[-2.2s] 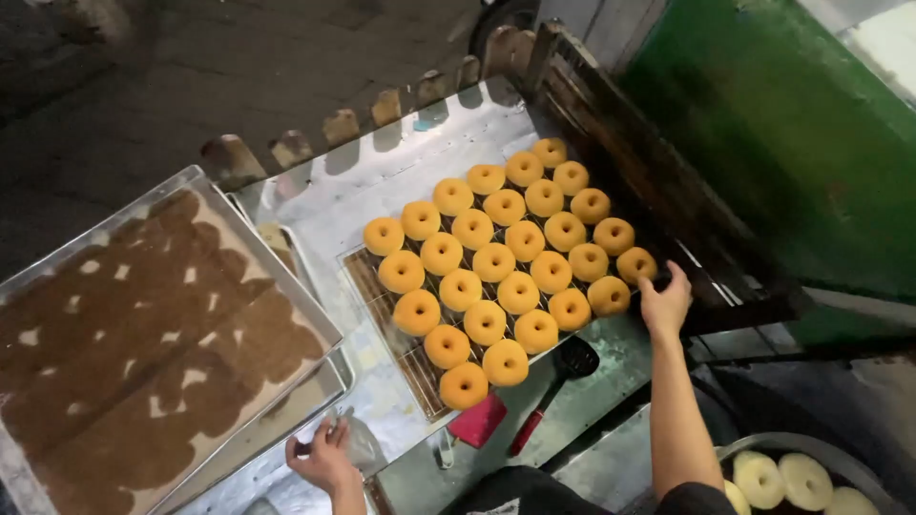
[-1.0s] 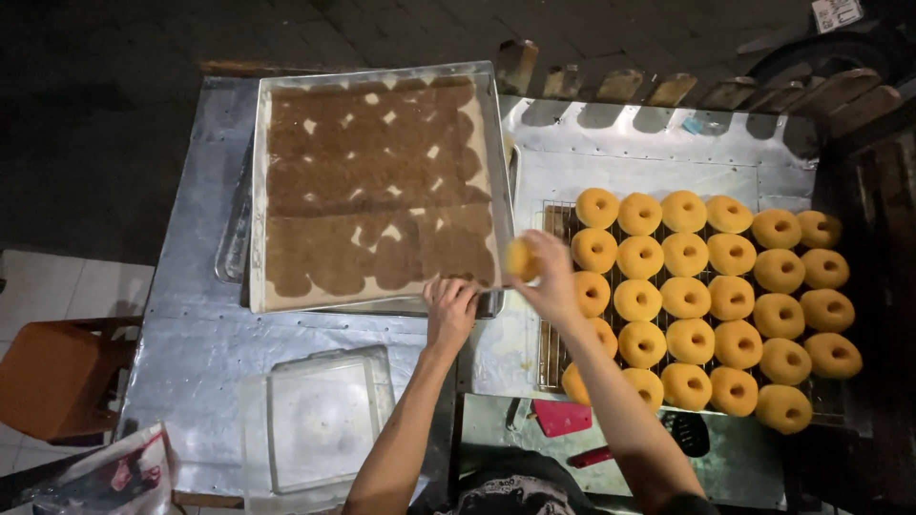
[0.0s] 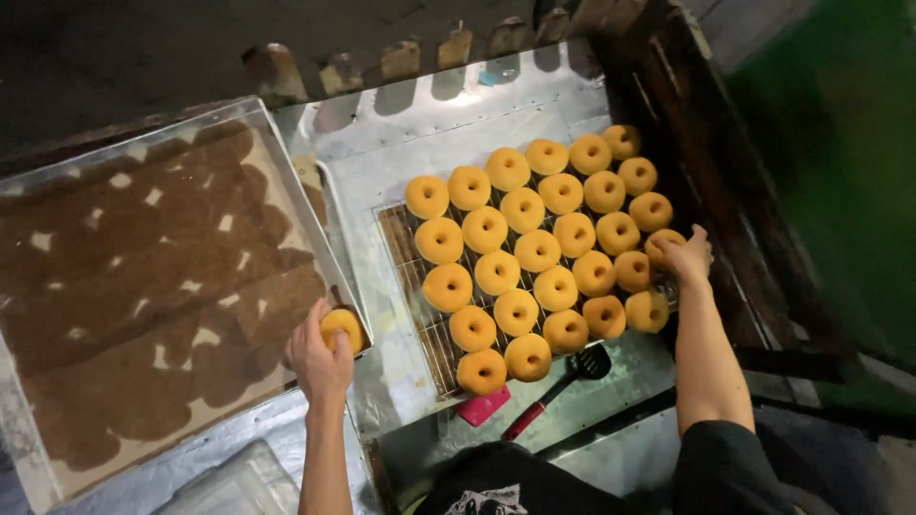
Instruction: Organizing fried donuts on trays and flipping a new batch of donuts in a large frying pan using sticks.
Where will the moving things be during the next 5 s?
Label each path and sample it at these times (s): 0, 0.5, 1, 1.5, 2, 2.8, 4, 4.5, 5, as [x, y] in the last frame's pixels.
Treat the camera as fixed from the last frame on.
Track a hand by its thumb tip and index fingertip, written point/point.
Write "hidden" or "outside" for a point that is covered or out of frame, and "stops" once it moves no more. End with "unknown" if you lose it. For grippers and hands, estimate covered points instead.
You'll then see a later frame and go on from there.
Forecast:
fried donut: [664, 248] [664, 237] [295, 290] [313, 294] stops
fried donut: [651, 212] [651, 212] [651, 212] [641, 209] [666, 200] [288, 250] stops
fried donut: [637, 176] [637, 176] [637, 176] [637, 176] [637, 176] [637, 176] [611, 152] [251, 200] [270, 205]
left hand: [339, 335]/[323, 303] [319, 340]/[309, 306] [297, 328]/[269, 297] [306, 326]/[278, 294] [307, 327]/[280, 296] [294, 306]/[258, 276] [283, 280]/[256, 251] [241, 233]/[215, 212] [250, 235]/[223, 214]
right hand: [654, 238]/[697, 226] [652, 232]/[686, 230] [299, 314]/[278, 272] [621, 194]/[648, 173] [650, 198]/[680, 192] [310, 251]/[299, 204] [603, 165]/[615, 145] [257, 229]/[254, 184] [618, 155]/[632, 132]

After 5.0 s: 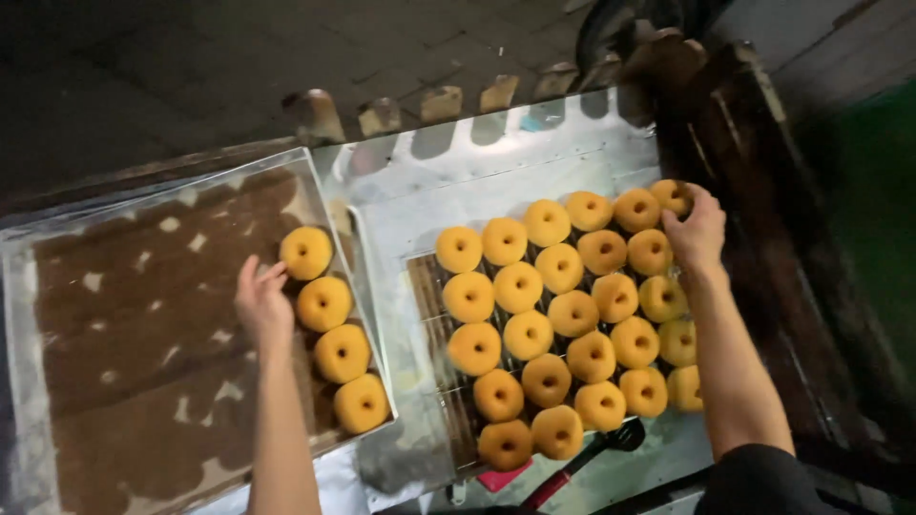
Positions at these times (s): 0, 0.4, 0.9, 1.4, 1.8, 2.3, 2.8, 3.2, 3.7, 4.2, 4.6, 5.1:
fried donut: [671, 199] [662, 196] [528, 159] [262, 220] [357, 281] stops
paper-lined square metal tray: [186, 351] [186, 351] [186, 351] [206, 339] [205, 333] [229, 331] [243, 319] [238, 309] [237, 324] [195, 347] [183, 357] [183, 357]
paper-lined metal baking tray: hidden hidden hidden hidden hidden [14, 253] [14, 253] [126, 417] [138, 458] [107, 511] stops
left hand: [278, 279]/[254, 256] [274, 279]/[254, 250] [265, 290]/[250, 260] outside [74, 514]/outside [40, 490]/[36, 495] outside [74, 451]/[72, 442] [107, 502]/[97, 496] outside/[93, 502] [338, 267]/[321, 256] [336, 263]/[331, 254]
right hand: [667, 211]/[684, 188] [657, 217]/[661, 174] [517, 177]/[527, 141] [274, 240]/[270, 193] [334, 191]/[340, 181] [377, 231]/[379, 214] [405, 269]/[416, 255] [398, 287]/[411, 269] [391, 294]/[405, 279] [568, 271]/[576, 252] [630, 233]/[653, 182] [628, 213]/[641, 175]

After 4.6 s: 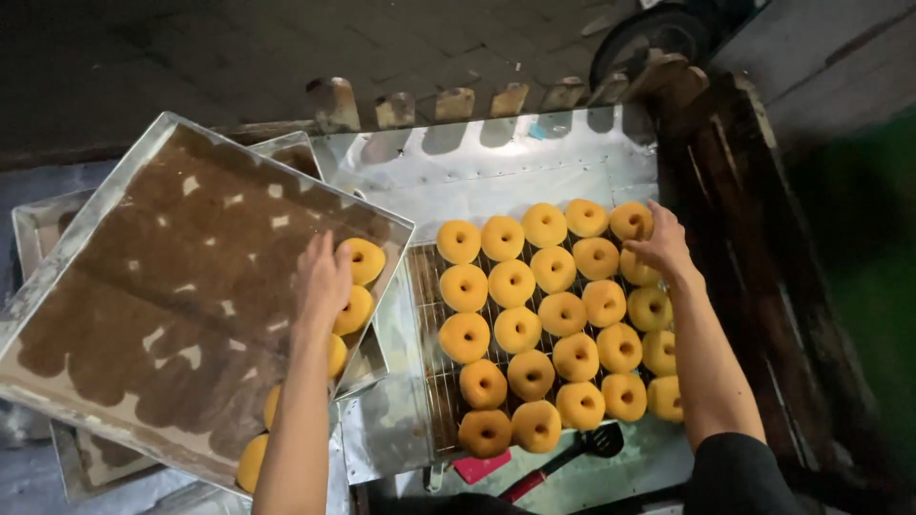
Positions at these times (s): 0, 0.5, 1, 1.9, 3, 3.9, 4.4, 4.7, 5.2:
fried donut: [631, 222] [630, 216] [330, 301] [227, 416] [216, 426] [201, 441] stops
fried donut: [667, 398] [667, 398] [667, 398] [664, 398] [254, 363] [240, 380] stops
fried donut: [660, 352] [660, 352] [660, 352] [660, 352] [660, 352] [655, 354] [682, 379] [397, 318] [257, 331]
left hand: [344, 245]/[329, 234] [342, 241]/[339, 234] [203, 493]/[193, 477] [218, 403]/[204, 388] [173, 430]/[170, 405] [223, 373]/[207, 355] stops
right hand: [625, 245]/[651, 200] [624, 227]/[640, 192] [332, 323]/[329, 267] [663, 392]/[703, 369] [237, 394]/[221, 351] [640, 377]/[684, 326] [703, 377]/[703, 359] [392, 307]/[380, 288] [324, 319]/[316, 285]

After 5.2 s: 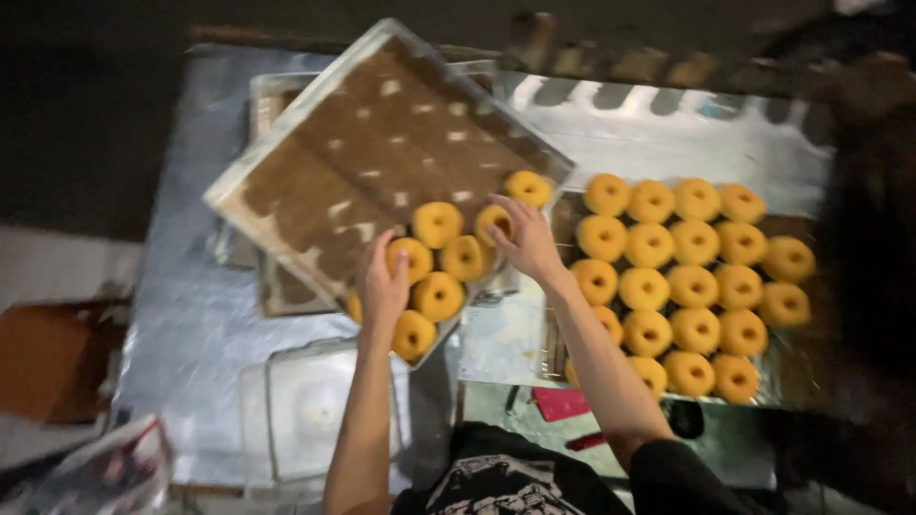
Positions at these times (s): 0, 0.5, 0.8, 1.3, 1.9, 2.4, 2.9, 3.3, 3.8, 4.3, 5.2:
fried donut: [408, 260] [387, 264] [387, 264] [387, 264] [387, 264] [387, 264] [387, 264] [410, 254] [403, 261] stops
fried donut: [784, 305] [782, 299] [782, 305] [607, 180] [469, 185] stops
fried donut: [789, 259] [789, 259] [789, 259] [789, 259] [789, 259] [776, 257] [690, 181] [490, 148] stops
fried donut: [740, 203] [740, 203] [740, 203] [740, 203] [740, 203] [740, 203] [740, 203] [740, 203] [737, 197] [748, 190] [331, 263]
left hand: [402, 252]/[391, 231] [432, 217]/[419, 202] [435, 210]/[426, 196] [435, 208]/[427, 192] [443, 214]/[431, 196] [445, 184]/[431, 164] [455, 183]/[439, 163] [431, 217]/[416, 195] [415, 258]/[405, 243] [370, 307]/[361, 294] [337, 345]/[333, 327]
right hand: [488, 230]/[488, 198] [762, 309]/[827, 278] [756, 304]/[815, 281] [622, 177]/[614, 153] [650, 205]/[662, 185] [760, 277]/[786, 227] [721, 168]/[704, 143] [478, 160]/[484, 119] [732, 209]/[753, 162] [772, 179]/[742, 183] [467, 247]/[461, 223]

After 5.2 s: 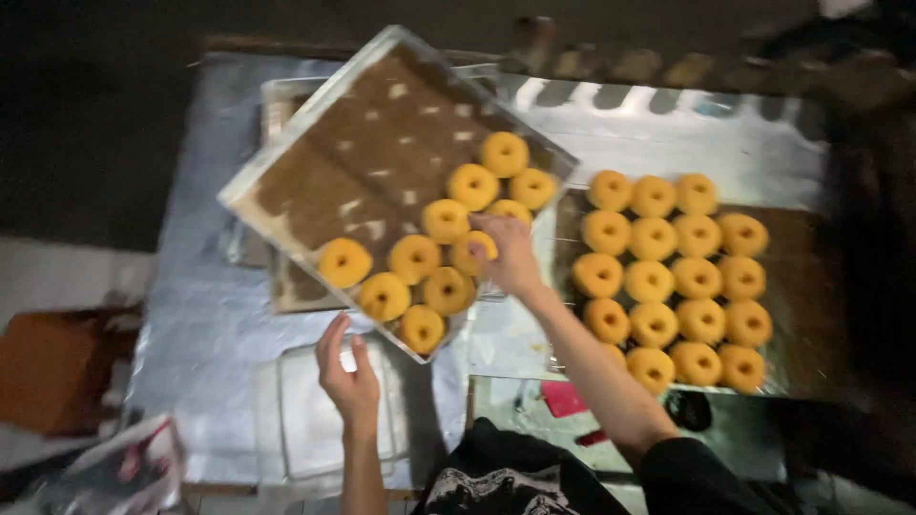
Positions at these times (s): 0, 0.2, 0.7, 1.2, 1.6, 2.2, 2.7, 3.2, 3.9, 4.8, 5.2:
fried donut: [741, 235] [741, 235] [742, 237] [540, 181] [366, 220] [376, 228] stops
fried donut: [741, 278] [741, 278] [741, 278] [741, 278] [741, 278] [740, 276] [767, 266] [462, 181] [407, 193] stops
fried donut: [746, 322] [746, 322] [746, 322] [746, 322] [746, 322] [746, 322] [746, 322] [746, 322] [746, 322] [787, 271] [448, 155]
left hand: [352, 338]/[348, 321] [401, 315]/[398, 299] [406, 308]/[402, 293] [345, 333]/[336, 315] [338, 254]/[320, 232] [346, 259]/[321, 239] [331, 299]/[308, 282] [350, 346]/[344, 327] [383, 329]/[380, 312] [442, 311]/[443, 295] [401, 310]/[401, 291]
right hand: [476, 245]/[469, 221] [665, 217]/[681, 198] [729, 252]/[733, 231] [535, 202]/[543, 161] [360, 242]/[367, 199] [735, 289]/[758, 256] [748, 279]/[778, 248] [462, 189]/[445, 166] [662, 233]/[668, 215] [821, 266]/[805, 244] [440, 175]/[432, 137]

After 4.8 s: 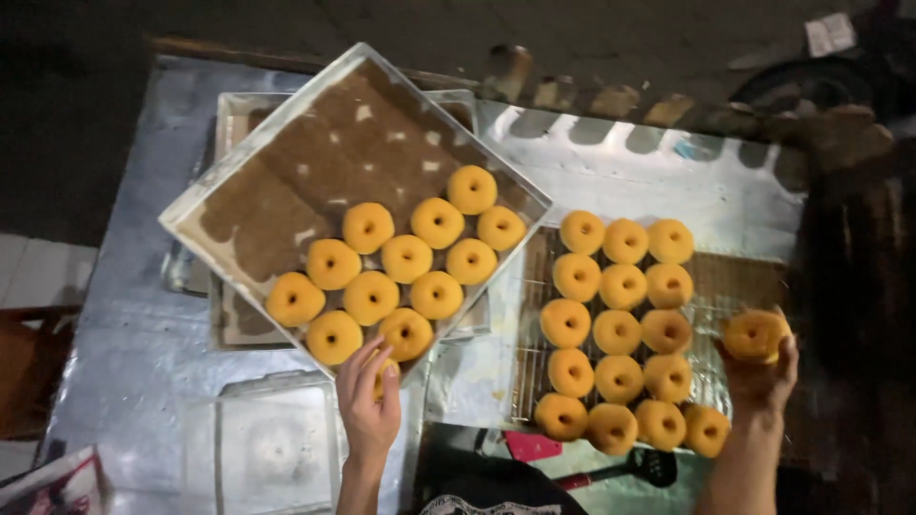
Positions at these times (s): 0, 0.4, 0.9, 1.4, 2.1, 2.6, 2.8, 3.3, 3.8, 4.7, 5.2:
fried donut: [754, 336] [415, 187] [403, 188] stops
fried donut: [704, 429] [704, 429] [704, 429] [693, 419] [509, 196] [443, 159] stops
black slotted spatula with red handle: [615, 472] [615, 472] [615, 472] [615, 472] [615, 472] [615, 472] [615, 472] [618, 463] [600, 506] [492, 472] [481, 481]
pink plastic dough scraper: [531, 445] [531, 445] [531, 445] [531, 445] [531, 445] [531, 445] [531, 445] [531, 445] [531, 445] [544, 429] [554, 461]
left hand: [388, 367]/[392, 349] [343, 364]/[345, 343] [370, 374]/[373, 357] [470, 394]/[476, 375] [389, 375]/[397, 358] [382, 387]/[387, 368] [466, 426]/[479, 408] outside outside/[510, 501] outside outside
right hand: [787, 337]/[774, 309] [404, 210]/[398, 168] [585, 261]/[598, 235] [677, 445]/[688, 391] [501, 194]/[491, 176] [530, 194]/[557, 168] [670, 379]/[698, 375] [566, 464]/[583, 477] [550, 512]/[544, 509] [523, 435]/[577, 427] [548, 485]/[548, 483]

